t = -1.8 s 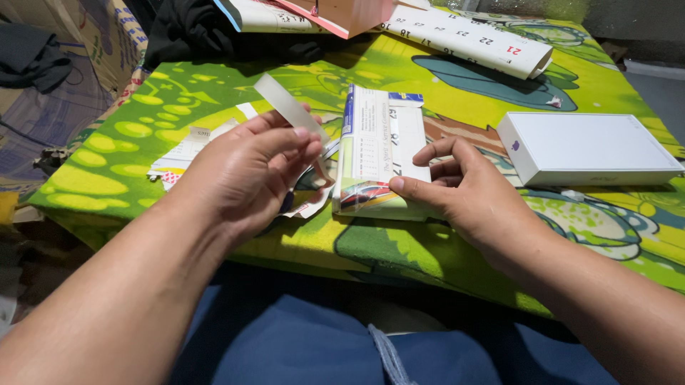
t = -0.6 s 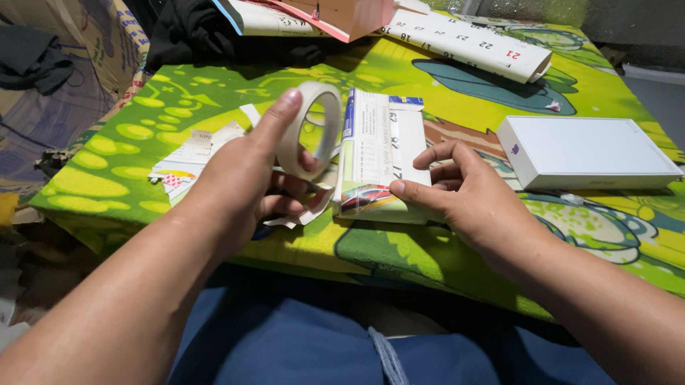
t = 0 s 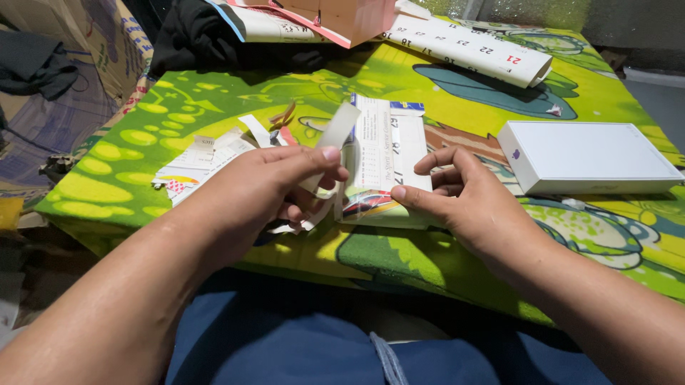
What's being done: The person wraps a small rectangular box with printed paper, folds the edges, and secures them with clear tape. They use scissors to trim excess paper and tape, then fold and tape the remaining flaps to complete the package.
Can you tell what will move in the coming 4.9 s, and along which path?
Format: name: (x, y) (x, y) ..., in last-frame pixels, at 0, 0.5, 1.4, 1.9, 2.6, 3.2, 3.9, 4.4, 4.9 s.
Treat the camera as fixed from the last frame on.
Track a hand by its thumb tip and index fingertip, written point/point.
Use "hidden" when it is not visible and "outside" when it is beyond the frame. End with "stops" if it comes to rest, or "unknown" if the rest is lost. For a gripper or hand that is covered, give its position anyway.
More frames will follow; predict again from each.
roll of clear tape: (333, 144) (330, 144) (345, 151) (325, 140) (285, 132) (285, 122) (283, 127) (297, 133) (307, 131)
left hand: (332, 152)/(343, 185) (333, 155)/(338, 184) (347, 173)/(344, 192) (320, 193)/(338, 177) (283, 133)/(293, 114) (294, 155)/(307, 136) (287, 137)/(305, 121) (270, 128)/(301, 138) (298, 140)/(328, 136)

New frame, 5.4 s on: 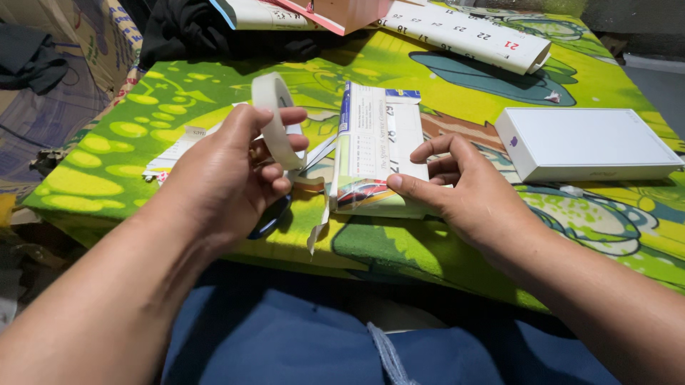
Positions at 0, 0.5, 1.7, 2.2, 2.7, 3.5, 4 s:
roll of clear tape: (278, 121) (281, 123) (274, 122) (278, 125) (285, 124) (275, 128) (283, 138)
left hand: (265, 111)/(301, 118) (267, 108)/(292, 115) (287, 119)/(305, 113) (272, 114)/(302, 118) (289, 127)/(313, 121) (249, 90)/(277, 98) (290, 122)/(308, 115)

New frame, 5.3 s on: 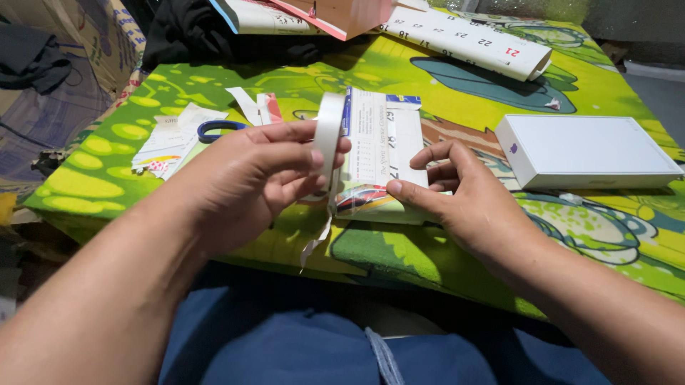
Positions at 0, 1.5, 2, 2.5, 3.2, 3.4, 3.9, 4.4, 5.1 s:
roll of clear tape: (326, 141) (319, 133) (313, 143) (310, 138) (313, 141) (309, 146) (308, 151) (299, 161) (302, 160)
left hand: (316, 153)/(337, 136) (309, 131)/(332, 135) (300, 119)/(319, 129) (283, 114)/(329, 129) (300, 129)/(334, 126) (299, 126)/(324, 146) (294, 100)/(334, 154) (283, 119)/(298, 146) (288, 132)/(294, 136)

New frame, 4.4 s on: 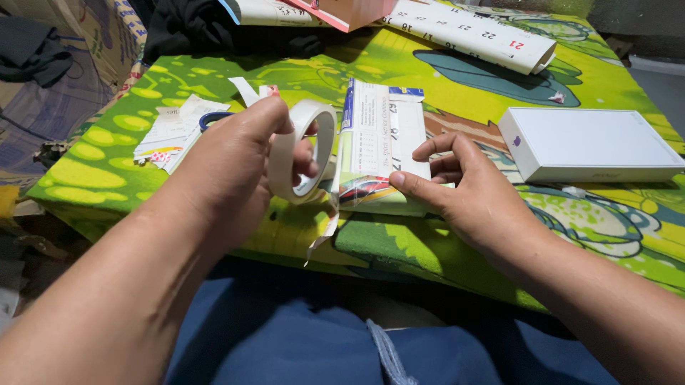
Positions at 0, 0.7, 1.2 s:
left hand: (286, 108)/(301, 136) (291, 121)/(297, 125) (290, 125)/(320, 146)

